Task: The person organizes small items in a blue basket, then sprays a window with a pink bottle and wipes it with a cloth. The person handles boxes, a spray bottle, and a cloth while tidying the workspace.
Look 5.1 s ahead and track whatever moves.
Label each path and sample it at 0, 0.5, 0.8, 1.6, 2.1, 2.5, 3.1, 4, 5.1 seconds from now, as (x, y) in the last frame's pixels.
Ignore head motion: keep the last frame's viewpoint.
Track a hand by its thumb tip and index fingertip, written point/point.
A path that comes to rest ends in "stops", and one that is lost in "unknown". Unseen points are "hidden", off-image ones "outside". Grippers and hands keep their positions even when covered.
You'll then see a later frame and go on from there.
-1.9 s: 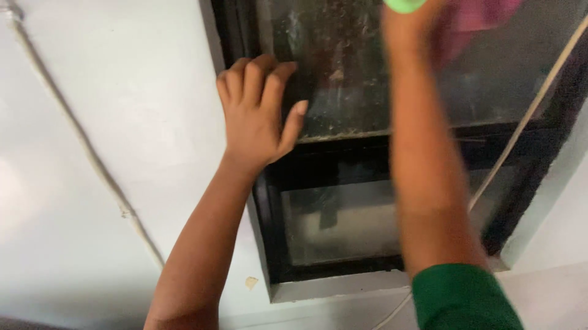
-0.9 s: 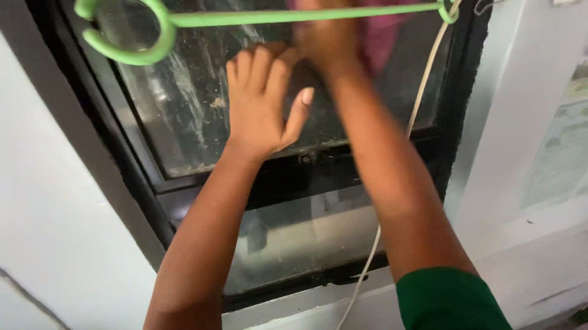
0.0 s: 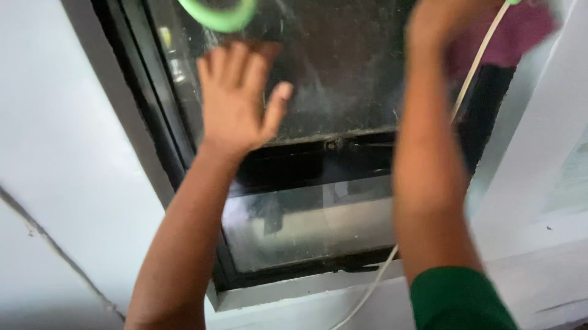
pink cloth: (505, 35) (344, 53) (403, 66) (425, 94) (255, 150) (284, 155) (283, 170) (257, 193) (228, 223)
left hand: (287, 86)/(270, 52) (211, 91)/(190, 58) (165, 109)/(143, 73) (215, 126)/(200, 90) (207, 136)/(189, 102) (178, 157)/(162, 123) (162, 187)/(150, 157) (185, 200)/(173, 167) (122, 218)/(110, 186)
right hand: (332, 23)/outside (284, 69)/(279, 39) (328, 18)/outside (401, 104)/(434, 53) (205, 171)/(210, 142) (233, 159)/(237, 141) (234, 177)/(237, 154) (230, 208)/(221, 191) (202, 222)/(202, 205)

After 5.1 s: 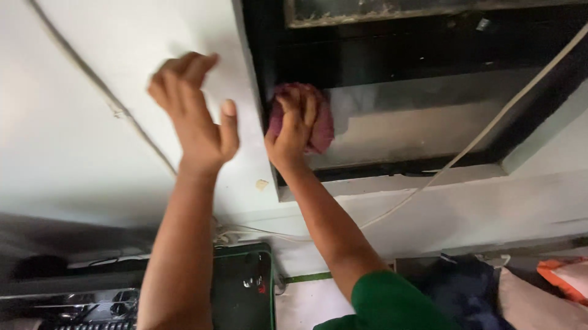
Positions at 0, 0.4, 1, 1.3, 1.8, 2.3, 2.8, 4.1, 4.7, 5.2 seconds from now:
pink cloth: (308, 117) (336, 120) (302, 160) (307, 185) (369, 184) (343, 181) (334, 191) (382, 183) (425, 186) (422, 189)
left hand: (232, 96)/(211, 57) (250, 99)/(234, 60) (269, 123)/(252, 89) (289, 131)/(273, 102) (315, 155)/(303, 131) (323, 164)/(312, 144) (304, 176)/(295, 156) (367, 181)/(362, 161) (397, 164)/(392, 147) (393, 154)/(392, 138)
right hand: (278, 115)/(282, 96) (293, 117)/(290, 105) (290, 169)/(286, 151) (284, 198)/(277, 180) (326, 193)/(323, 182) (322, 191)/(316, 174) (298, 185)/(299, 173) (375, 169)/(374, 161) (418, 175)/(413, 164) (408, 177)/(404, 162)

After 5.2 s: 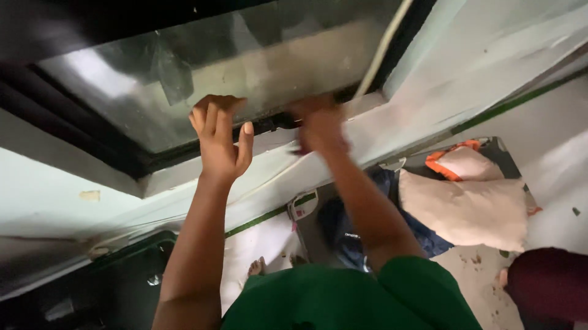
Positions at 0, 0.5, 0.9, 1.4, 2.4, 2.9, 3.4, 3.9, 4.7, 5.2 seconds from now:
pink cloth: (312, 136) (285, 131) (284, 156) (246, 170) (221, 59) (178, 72) (326, 17) (319, 16) (372, 16) (297, 3)
left hand: (248, 120)/(242, 100) (247, 126)/(245, 109) (267, 141)/(258, 123) (213, 144)/(202, 136) (115, 160)/(98, 149) (152, 158)/(138, 146) (159, 149)/(145, 134) (252, 120)/(246, 101) (213, 105)/(201, 79) (178, 125)/(159, 101)
right hand: (297, 125)/(289, 109) (286, 129)/(276, 114) (293, 128)/(282, 112) (246, 157)/(257, 127) (220, 67)/(212, 47) (147, 86)/(131, 61) (284, 37)/(293, 4) (304, 31)/(303, 10) (364, 16)/outside (264, 24)/outside

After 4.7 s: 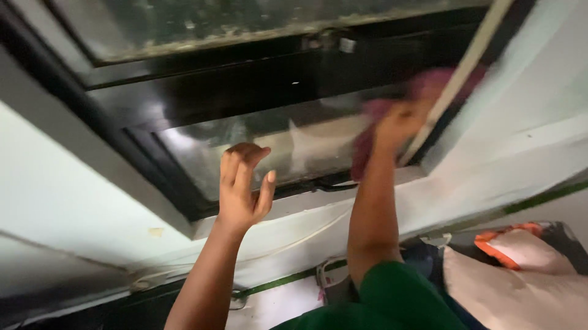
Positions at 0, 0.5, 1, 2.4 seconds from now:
pink cloth: (409, 105) (345, 96) (298, 89) (244, 82)
left hand: (271, 170)/(266, 150) (242, 183)/(234, 165) (206, 196)/(194, 177) (188, 184)/(173, 162)
right hand: (401, 105)/(418, 88) (317, 109)/(325, 83) (257, 102)/(266, 72) (173, 99)/(167, 71)

